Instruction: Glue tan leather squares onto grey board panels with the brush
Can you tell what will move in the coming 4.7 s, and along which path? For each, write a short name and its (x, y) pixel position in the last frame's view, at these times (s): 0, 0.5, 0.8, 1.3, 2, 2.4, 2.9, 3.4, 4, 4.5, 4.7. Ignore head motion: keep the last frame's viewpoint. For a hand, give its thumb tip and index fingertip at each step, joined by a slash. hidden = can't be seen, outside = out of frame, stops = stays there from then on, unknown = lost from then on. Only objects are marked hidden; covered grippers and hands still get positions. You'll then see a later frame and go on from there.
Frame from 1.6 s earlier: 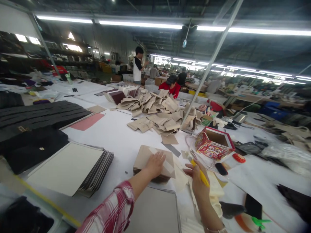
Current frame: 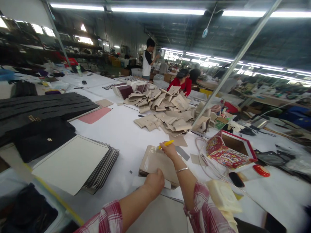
yellow-handled glue brush: (165, 145) (189, 170) (215, 220) (214, 223) outside outside outside outside outside outside outside
tan leather square: (158, 164) (158, 164) (164, 165) (169, 169) outside outside outside (156, 232) (157, 232) outside (157, 230)
translucent white tape strip: (164, 184) (167, 174) (168, 175) outside outside outside outside outside outside outside outside
left hand: (160, 180)/(162, 174) (162, 179)/(164, 171) (163, 179)/(163, 172) (169, 196)/(157, 195) outside outside (127, 232)/(129, 228) outside/(128, 232) outside/(129, 232) (125, 220)/(125, 214) (124, 225)/(124, 220)
right hand: (162, 145)/(161, 148) (188, 170)/(186, 167) (210, 214)/(206, 204) (204, 211)/(205, 210) outside outside outside outside outside outside outside

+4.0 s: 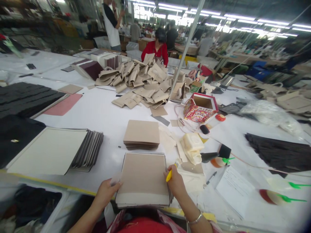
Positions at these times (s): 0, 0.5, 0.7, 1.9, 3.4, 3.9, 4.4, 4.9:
yellow-handled glue brush: (171, 173) (169, 173) (168, 171) (137, 155) (165, 160) (165, 159) (157, 171) (160, 177)
translucent white tape strip: (109, 212) (106, 213) (106, 210) (137, 183) (145, 158) stops
left hand: (123, 182)/(123, 182) (116, 175)/(117, 172) (116, 178)/(117, 176) (131, 187)/(137, 171) (129, 155)/(126, 159) (129, 155)/(126, 159) (141, 176)/(139, 161) (60, 178)/(63, 169)
right hand: (166, 172)/(169, 171) (164, 171)/(167, 169) (164, 171)/(166, 169) (135, 152)/(135, 154) (160, 158)/(162, 156) (160, 158)/(161, 155) (155, 170)/(153, 164) (153, 176)/(154, 165)

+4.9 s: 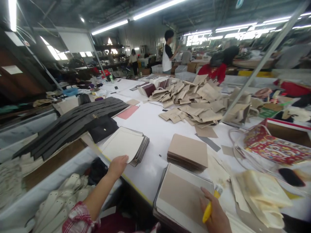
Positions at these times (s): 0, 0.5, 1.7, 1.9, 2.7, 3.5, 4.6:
yellow-handled glue brush: (210, 206) (216, 217) (234, 173) (236, 166) (216, 143) (227, 182) (224, 225)
grey board panel: (121, 144) (180, 195) (184, 221) stops
tan leather square: (188, 149) (188, 149) (188, 149) (188, 149) (188, 149) (192, 146) (185, 195)
left hand: (126, 163)/(128, 157) outside (194, 174)/(196, 166) (195, 165)/(196, 157) (192, 161)/(194, 155) (185, 151)/(183, 147) (162, 184)/(160, 189)
right hand: (200, 200)/(202, 189) (209, 212)/(212, 210) unknown

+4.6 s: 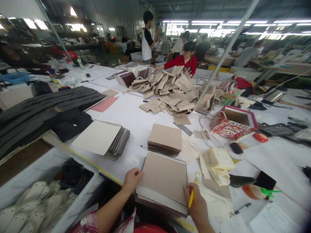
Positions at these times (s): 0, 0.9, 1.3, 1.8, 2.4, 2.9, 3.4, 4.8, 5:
yellow-handled glue brush: (193, 194) (191, 190) (189, 189) (189, 188) (191, 182) (180, 176) (179, 161) (195, 173) (192, 174)
left hand: (143, 171)/(140, 177) (145, 172)/(140, 178) (145, 171)/(141, 176) (139, 170)/(138, 167) (149, 167)/(151, 158) (161, 177)/(163, 167) (160, 182)/(164, 176) stops
right hand: (186, 188)/(188, 189) (188, 187)/(188, 186) (187, 186)/(188, 185) (184, 184)/(186, 183) (184, 178)/(188, 175) (176, 170)/(177, 163) (177, 158)/(176, 161) (195, 175)/(192, 170) (192, 176)/(189, 172)

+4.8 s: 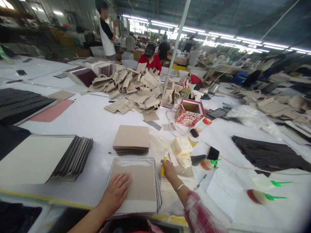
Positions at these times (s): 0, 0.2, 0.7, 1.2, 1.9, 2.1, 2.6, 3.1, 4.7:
yellow-handled glue brush: (164, 165) (162, 167) (170, 163) (171, 180) (150, 162) (150, 162) (150, 160) (150, 160) hidden
grey board panel: (33, 159) (33, 159) (33, 159) (33, 159) (33, 159) (33, 159) (33, 159) (33, 159) (116, 182)
translucent white tape strip: hidden hidden hidden (157, 182) (131, 163) (131, 163) (131, 162) (132, 161) hidden
left hand: (127, 189)/(132, 181) (127, 189)/(132, 181) (126, 192)/(131, 182) (158, 188)/(157, 181) (114, 161)/(112, 165) (115, 160)/(113, 165) (114, 161)/(114, 164) (115, 161)/(114, 164) (125, 217)/(132, 208)
right hand: (164, 166)/(161, 163) (162, 168)/(159, 165) (168, 162)/(168, 159) (163, 179)/(163, 174) (145, 162)/(147, 157) (145, 161)/(147, 156) stops

